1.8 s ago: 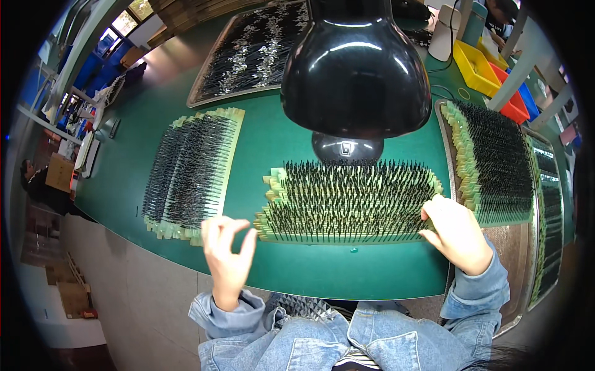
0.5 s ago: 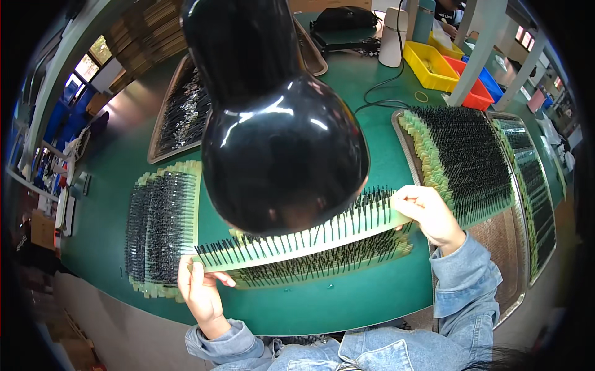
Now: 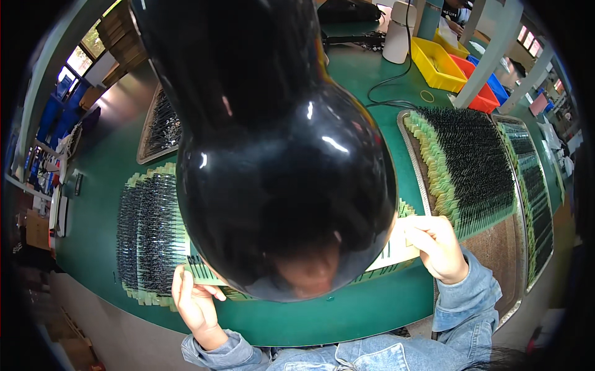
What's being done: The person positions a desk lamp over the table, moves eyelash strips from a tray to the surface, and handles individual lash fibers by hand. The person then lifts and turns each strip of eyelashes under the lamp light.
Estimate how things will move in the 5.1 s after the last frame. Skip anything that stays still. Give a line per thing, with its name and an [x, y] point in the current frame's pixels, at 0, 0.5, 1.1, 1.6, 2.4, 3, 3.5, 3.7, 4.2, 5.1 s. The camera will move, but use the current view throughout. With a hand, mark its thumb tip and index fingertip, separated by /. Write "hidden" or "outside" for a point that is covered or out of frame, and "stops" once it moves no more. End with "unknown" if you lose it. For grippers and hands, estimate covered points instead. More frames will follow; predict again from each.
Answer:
green strip of black lashes: [302, 262] [301, 270] [300, 269] [307, 265] [332, 257] [326, 249] [321, 255] [323, 253] [318, 251] [311, 254]
left hand: [183, 272]/[188, 264] [178, 276]/[180, 265] [179, 276]/[184, 268] [185, 287]/[183, 269] [226, 280]/[232, 281] [245, 286]/[245, 282] [240, 286]/[236, 269] [239, 285]/[230, 268] [226, 278]/[209, 255] [195, 281]/[194, 253]
right hand: [406, 234]/[389, 228] [402, 247]/[385, 232] [402, 240]/[389, 234] [418, 207]/[406, 207] [434, 184]/[422, 179] [427, 203]/[435, 170] [446, 175]/[437, 169] [446, 176]/[436, 166] [449, 177]/[435, 170] [438, 191]/[416, 193]

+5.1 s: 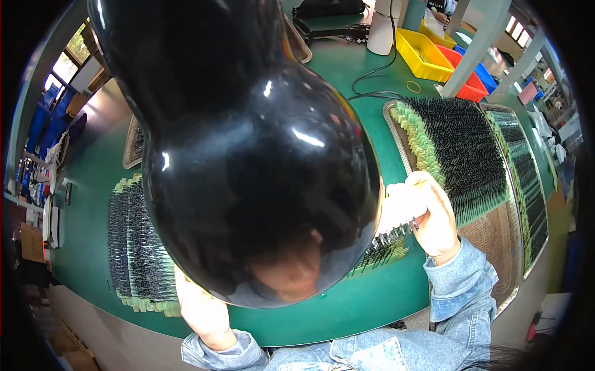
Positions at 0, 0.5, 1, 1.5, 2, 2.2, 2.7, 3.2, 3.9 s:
green strip of black lashes: [302, 250] [310, 264] [306, 252] [301, 255] [305, 253] [310, 247] [321, 249] [333, 258] [175, 231]
left hand: [187, 283]/[184, 255] [177, 279]/[187, 263] [185, 299]/[191, 268] [178, 282]/[184, 266] [185, 284]/[193, 277] [201, 285]/[210, 285] [225, 289]/[232, 298] [253, 315]/[257, 306] [172, 281]/[159, 280]
right hand: [430, 182]/[408, 184] [436, 197]/[410, 195] [422, 188]/[402, 186] [411, 206]/[394, 204] [411, 196]/[396, 185] [413, 184]/[401, 175] [422, 174]/[411, 165] [432, 196]/[413, 177] [393, 268]/[391, 250]

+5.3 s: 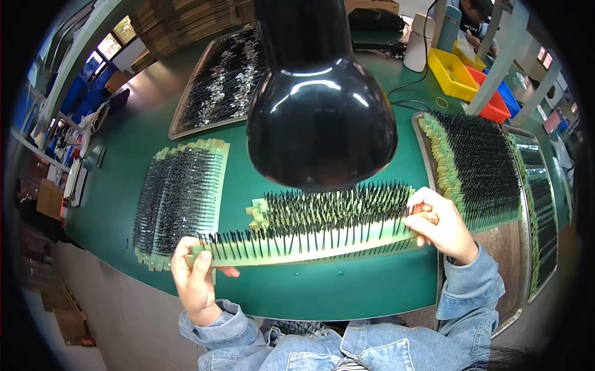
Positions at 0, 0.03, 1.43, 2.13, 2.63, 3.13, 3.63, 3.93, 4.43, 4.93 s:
green strip of black lashes: [307, 246] [312, 239] [315, 251] [321, 241] [330, 226] [342, 224] [337, 229] [338, 230] [334, 231] [336, 226]
left hand: [208, 252]/[206, 249] [212, 247]/[211, 243] [194, 238]/[198, 230] [202, 238]/[205, 234] [233, 243]/[231, 217] [257, 242]/[255, 237] [251, 239]/[255, 234] [256, 244]/[244, 216] [255, 242]/[247, 222] [240, 236]/[230, 216]
right hand: [407, 223]/[411, 215] [412, 216]/[414, 210] [409, 232]/[399, 214] [414, 215]/[406, 200] [433, 180]/[428, 176] [437, 193]/[439, 171] [455, 166]/[445, 166] [455, 172]/[447, 164] [455, 170]/[443, 164] [454, 172]/[439, 168]

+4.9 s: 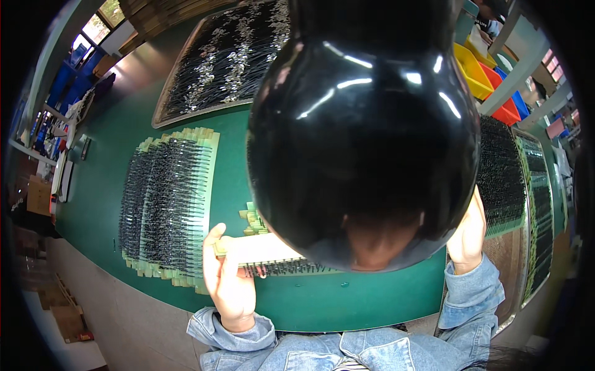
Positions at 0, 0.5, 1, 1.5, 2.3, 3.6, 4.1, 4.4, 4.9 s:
green strip of black lashes: [344, 241] [334, 240] [335, 236] [335, 242] [346, 240] [206, 209] stops
left hand: [232, 252]/[219, 226] [222, 251]/[211, 235] [207, 255]/[214, 236] [202, 253]/[218, 250] [264, 270]/[265, 271] [198, 249]/[186, 247] [261, 278]/[251, 263] [262, 275]/[252, 264] [256, 277]/[246, 268]
right hand: [472, 183]/[457, 178] [461, 190]/[446, 186] [463, 188]/[445, 186] [464, 198]/[443, 199] [462, 183]/[450, 172] [402, 260]/[404, 240] [409, 251]/[406, 236] [408, 251]/[406, 237] [407, 264]/[403, 249]

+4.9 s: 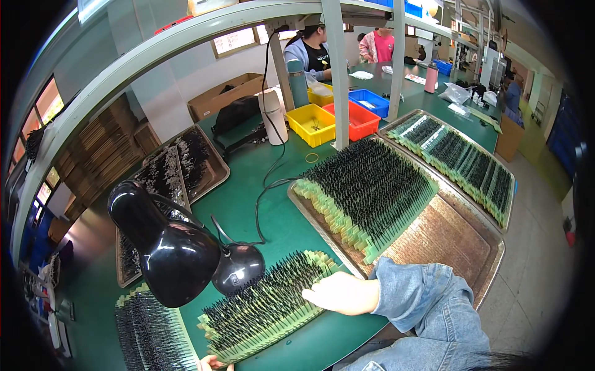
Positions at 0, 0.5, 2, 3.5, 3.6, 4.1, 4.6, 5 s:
green strip of black lashes: [274, 331] [257, 328] [249, 318] [289, 306] [290, 306] [179, 329] stops
left hand: [232, 365]/[221, 361] outside/[187, 366] [186, 356]/[192, 357] [265, 358]/[264, 347] [264, 362]/[265, 350] [198, 369]/[194, 370] [227, 362]/[206, 350] [236, 366]/[219, 354]
right hand: [324, 304]/[313, 297] [306, 292]/[305, 282] [304, 265]/[299, 263] [318, 224]/[320, 226] [313, 235]/[313, 234] [316, 305]/[299, 288] [323, 295]/[309, 288] [325, 300]/[314, 293]

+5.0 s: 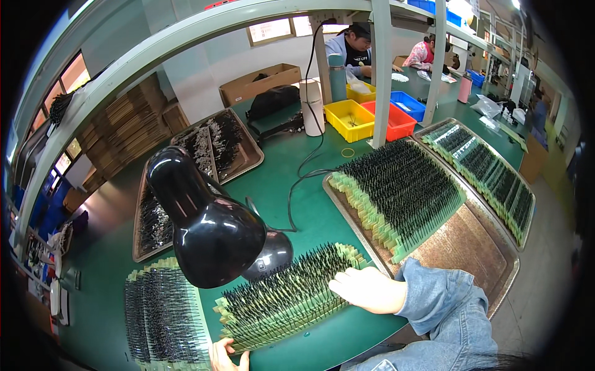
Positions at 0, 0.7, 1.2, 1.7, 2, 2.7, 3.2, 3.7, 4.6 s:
green strip of black lashes: [293, 326] [292, 327] [271, 317] [268, 300] [268, 306] [273, 316] [271, 316] [269, 315] [269, 301]
left hand: [247, 354]/[232, 340] [243, 355]/[233, 343] [203, 347]/[201, 343] [192, 330]/[189, 323] [188, 337]/[180, 325] [190, 346]/[182, 330] [187, 349]/[176, 335] [188, 347]/[176, 335] [207, 332]/[196, 324]
right hand: [350, 294]/[340, 286] [360, 297]/[349, 288] [341, 278]/[337, 264] [338, 244]/[327, 245] [338, 251]/[326, 252] [336, 267]/[322, 262] [338, 263]/[322, 260] [340, 259]/[325, 259] [351, 229]/[340, 231]

